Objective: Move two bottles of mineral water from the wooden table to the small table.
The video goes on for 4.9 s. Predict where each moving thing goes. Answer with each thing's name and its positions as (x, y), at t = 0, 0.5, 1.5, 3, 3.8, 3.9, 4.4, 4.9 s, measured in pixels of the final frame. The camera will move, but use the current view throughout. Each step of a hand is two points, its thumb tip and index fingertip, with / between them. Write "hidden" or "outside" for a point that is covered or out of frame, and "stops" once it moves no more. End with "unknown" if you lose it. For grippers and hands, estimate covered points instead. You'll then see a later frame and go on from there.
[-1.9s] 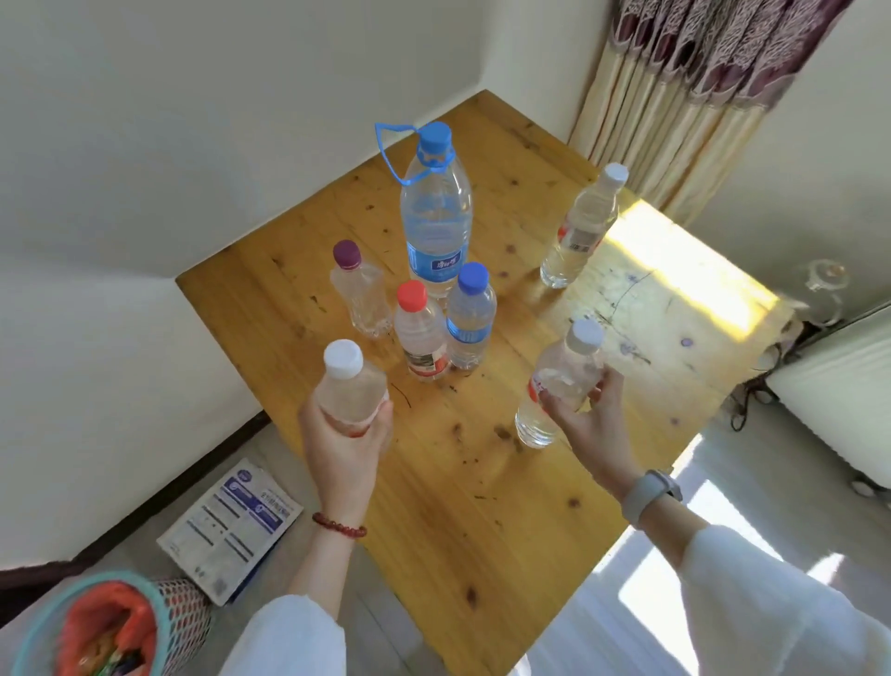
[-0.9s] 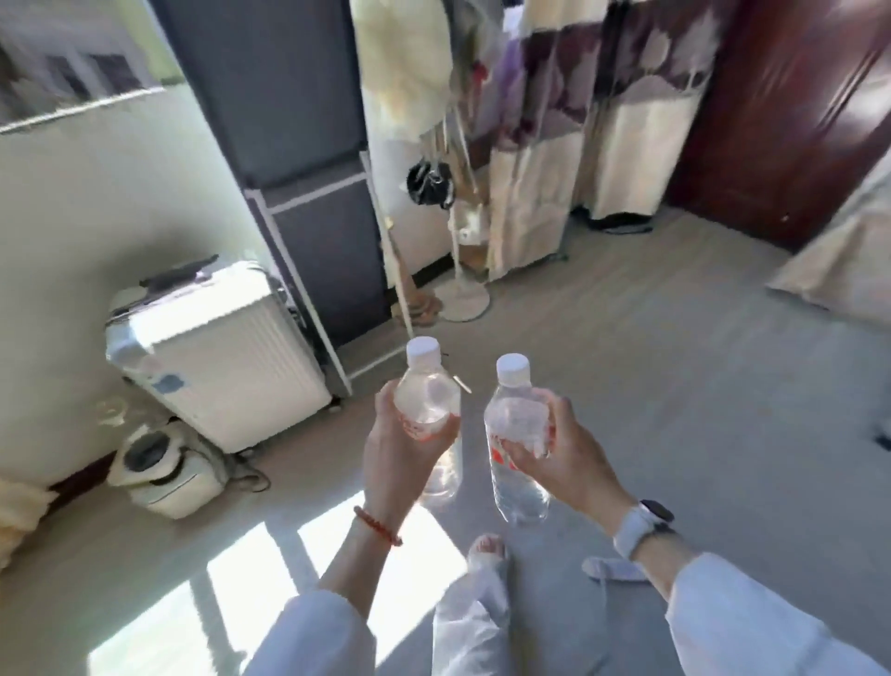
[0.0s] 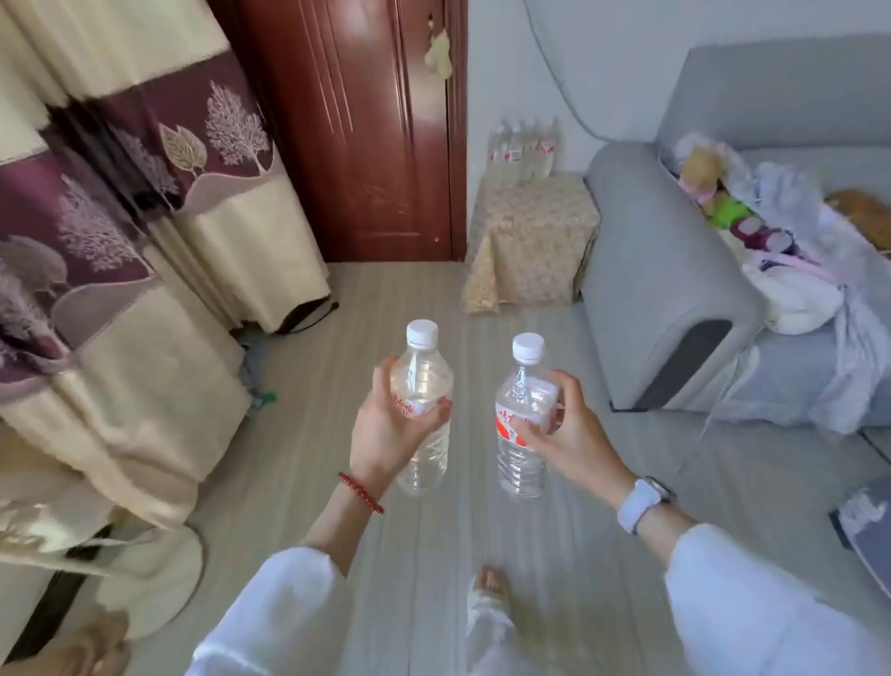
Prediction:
white-capped water bottle with red label: (420, 408) (492, 184) (538, 132) (537, 127) (537, 128) (538, 127) (536, 107) hidden
white-capped water bottle with red label: (525, 417) (553, 203) (563, 131) (550, 131) (550, 127) (550, 125) (549, 104) hidden
left hand: (452, 401)/(408, 362) (506, 192)/(480, 179) (544, 152)/(529, 142) (535, 147)/(532, 136) (534, 148)/(531, 135) (534, 149)/(531, 133) (515, 126)/(503, 120) (389, 166)/(372, 166)
right hand: (509, 423)/(538, 378) (543, 213)/(563, 191) (557, 143)/(565, 135) (550, 138)/(550, 134) (550, 137)/(550, 128) (550, 135)/(551, 126) (528, 114)/(524, 114) (403, 147)/(393, 152)

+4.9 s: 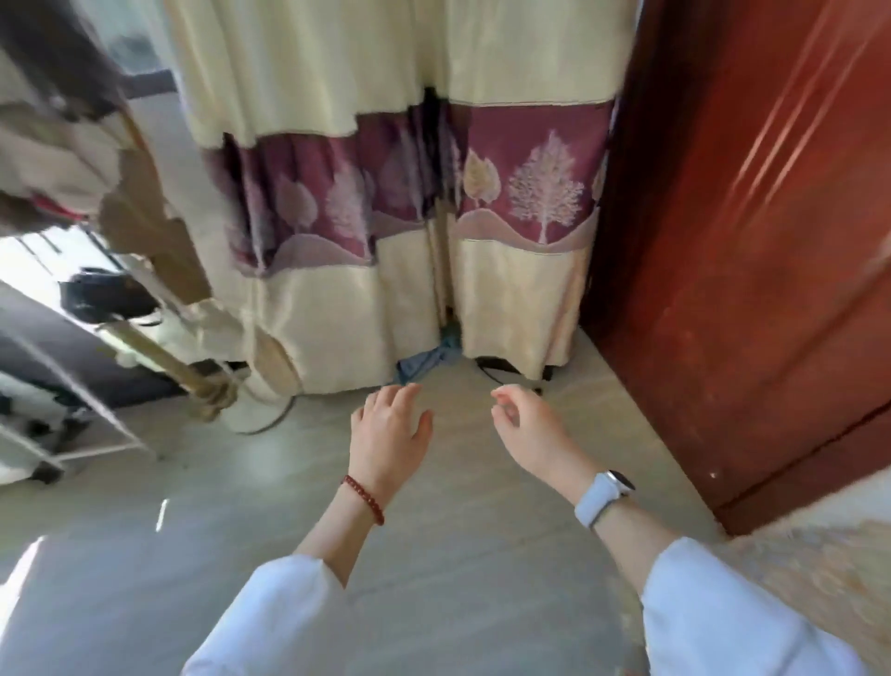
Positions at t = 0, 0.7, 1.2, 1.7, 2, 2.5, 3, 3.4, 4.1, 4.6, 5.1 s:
left hand: (440, 410)/(430, 385) outside outside unknown
right hand: (507, 408)/(503, 393) outside outside outside outside outside outside outside outside outside outside

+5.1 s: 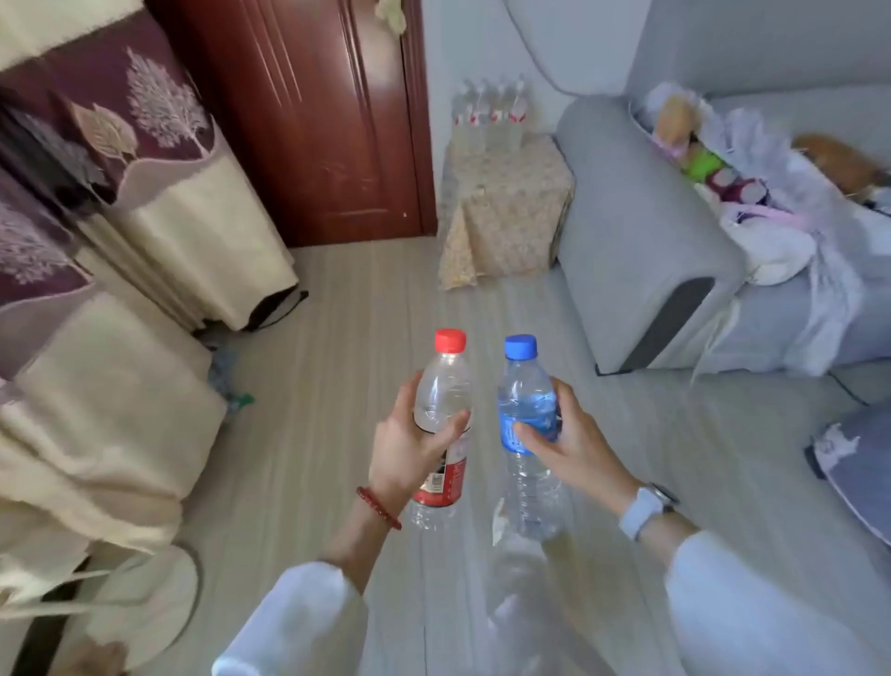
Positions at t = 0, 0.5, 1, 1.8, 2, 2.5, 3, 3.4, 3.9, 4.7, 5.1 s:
red-capped water bottle: (441, 429) (479, 189) (468, 109) (463, 132) (461, 134) (463, 126) (465, 126) (464, 127) (464, 127) hidden hidden
small blue-capped water bottle: (529, 435) (547, 198) (517, 111) (489, 132) (487, 131) (484, 126) (484, 127) (484, 128) (484, 128) hidden hidden
left hand: (465, 414)/(430, 371) (495, 160)/(472, 157) (478, 95)/(461, 88) (473, 129)/(458, 120) (472, 131)/(455, 123) (470, 123)/(459, 114) (472, 124)/(461, 115) (473, 123)/(456, 113) (420, 124)/(408, 126) (405, 500)/(396, 545) outside
right hand: (516, 427)/(536, 383) (538, 180)/(552, 164) (509, 103)/(522, 86) (484, 127)/(487, 118) (482, 126)/(486, 115) (477, 118)/(484, 113) (478, 118)/(484, 114) (480, 117)/(489, 107) (445, 119)/(446, 128) (347, 441)/(337, 462) outside

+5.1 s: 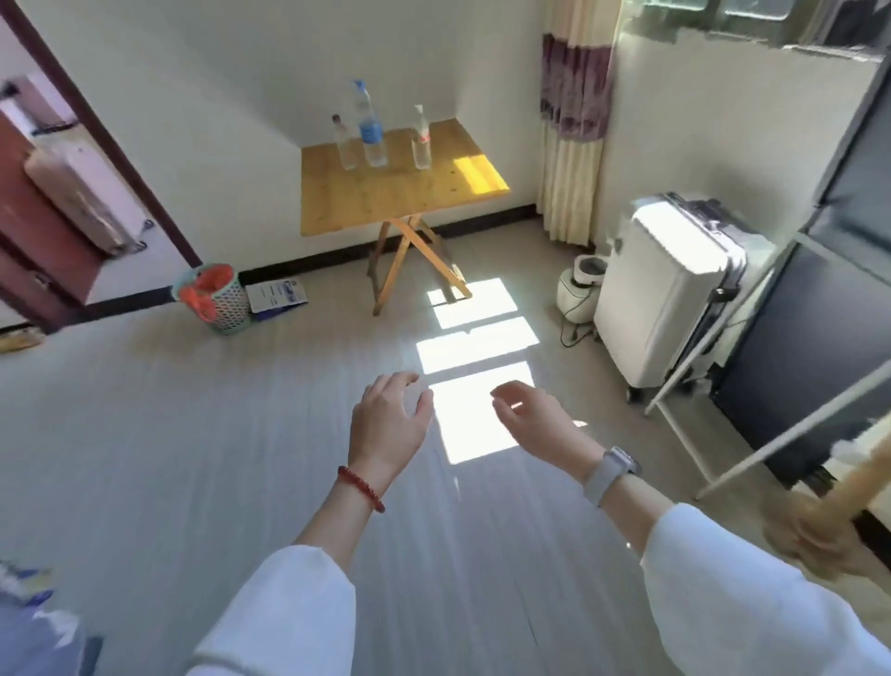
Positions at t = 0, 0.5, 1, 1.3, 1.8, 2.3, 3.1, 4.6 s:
purple-capped clear bottle: (344, 144) (344, 144) (344, 144) (344, 144) (344, 144) (345, 140) (408, 160) hidden
white-capped bottle of pale water: (420, 138) (420, 138) (420, 138) (420, 138) (421, 134) (418, 139) (422, 189) hidden
left hand: (421, 388)/(412, 375) (293, 233)/(289, 230) (336, 160)/(333, 159) (348, 139)/(344, 137) (352, 137)/(333, 130) (352, 139)/(343, 133) (411, 159)/(419, 147) unknown
right hand: (492, 395)/(486, 389) (344, 232)/(347, 234) (373, 161)/(376, 162) (385, 139)/(400, 135) (404, 123)/(429, 121) (405, 127)/(424, 124) (413, 173)/(436, 169) unknown

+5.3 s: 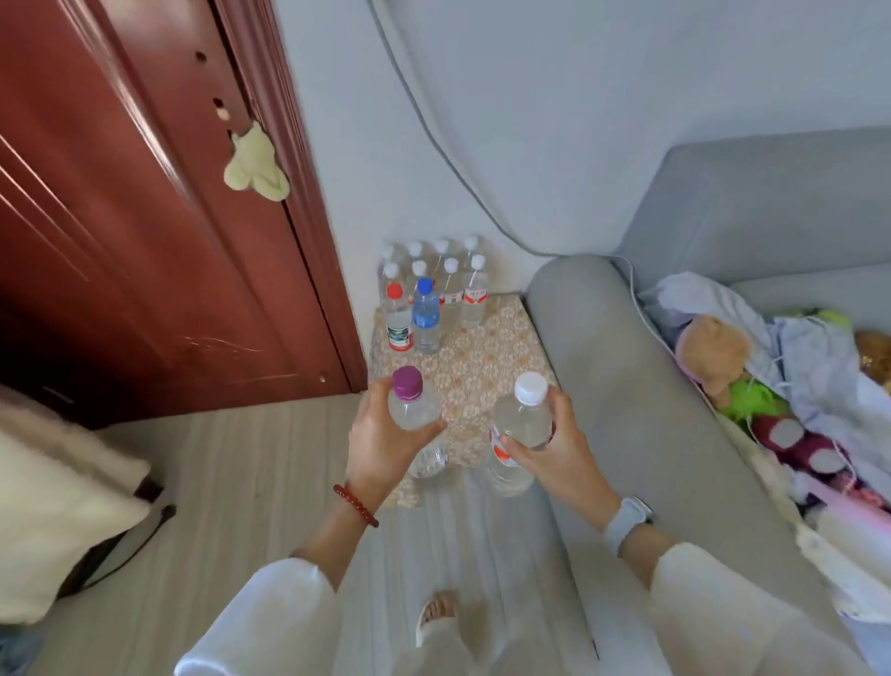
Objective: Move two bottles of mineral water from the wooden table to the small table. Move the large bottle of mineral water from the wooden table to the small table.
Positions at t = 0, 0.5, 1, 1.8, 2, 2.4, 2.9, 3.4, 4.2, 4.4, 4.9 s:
purple-capped clear bottle: (416, 421) (456, 320) (465, 318) (459, 315) stops
white-capped bottle of pale water: (519, 433) (504, 318) (489, 309) (480, 300) stops
left hand: (444, 426)/(401, 379) (472, 326)/(450, 305) (475, 321)/(457, 304) (448, 318)/(454, 303) (449, 313)/(454, 300) (426, 317)/(418, 301) outside unknown
right hand: (499, 442)/(530, 389) (491, 325)/(503, 301) (479, 310)/(487, 291) (475, 290)/(478, 281) (478, 292)/(482, 279) (459, 275)/(455, 271) outside unknown

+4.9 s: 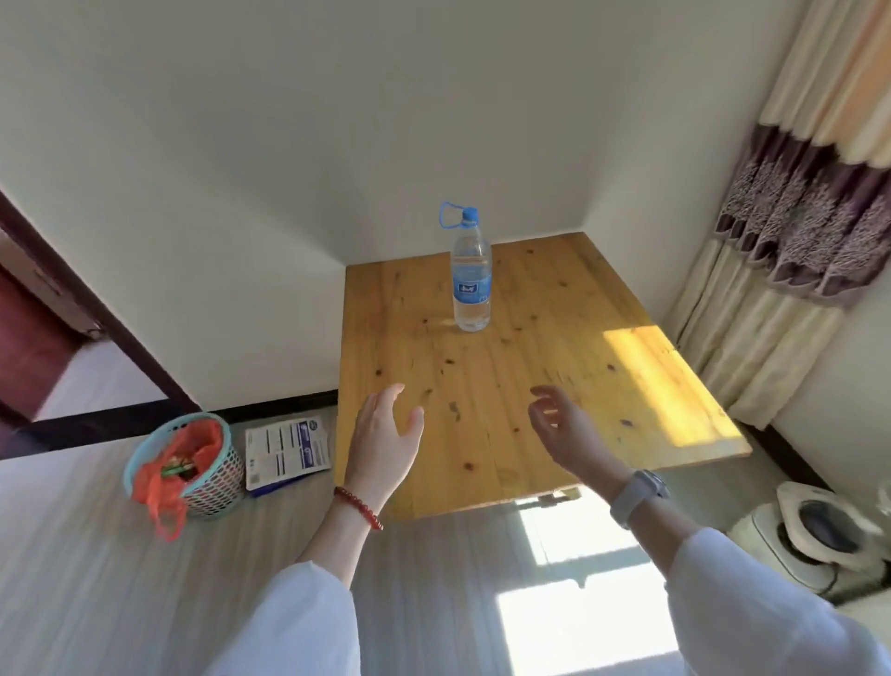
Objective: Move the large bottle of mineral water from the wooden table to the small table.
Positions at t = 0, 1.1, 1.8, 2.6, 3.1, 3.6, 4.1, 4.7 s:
large water bottle with blue handle: (471, 272) (472, 278) (662, 460) hidden hidden hidden hidden hidden
left hand: (420, 402)/(403, 379) (478, 259)/(464, 256) (690, 456)/(677, 437) unknown
right hand: (527, 407)/(528, 389) (475, 298)/(507, 285) (633, 470)/(702, 465) unknown

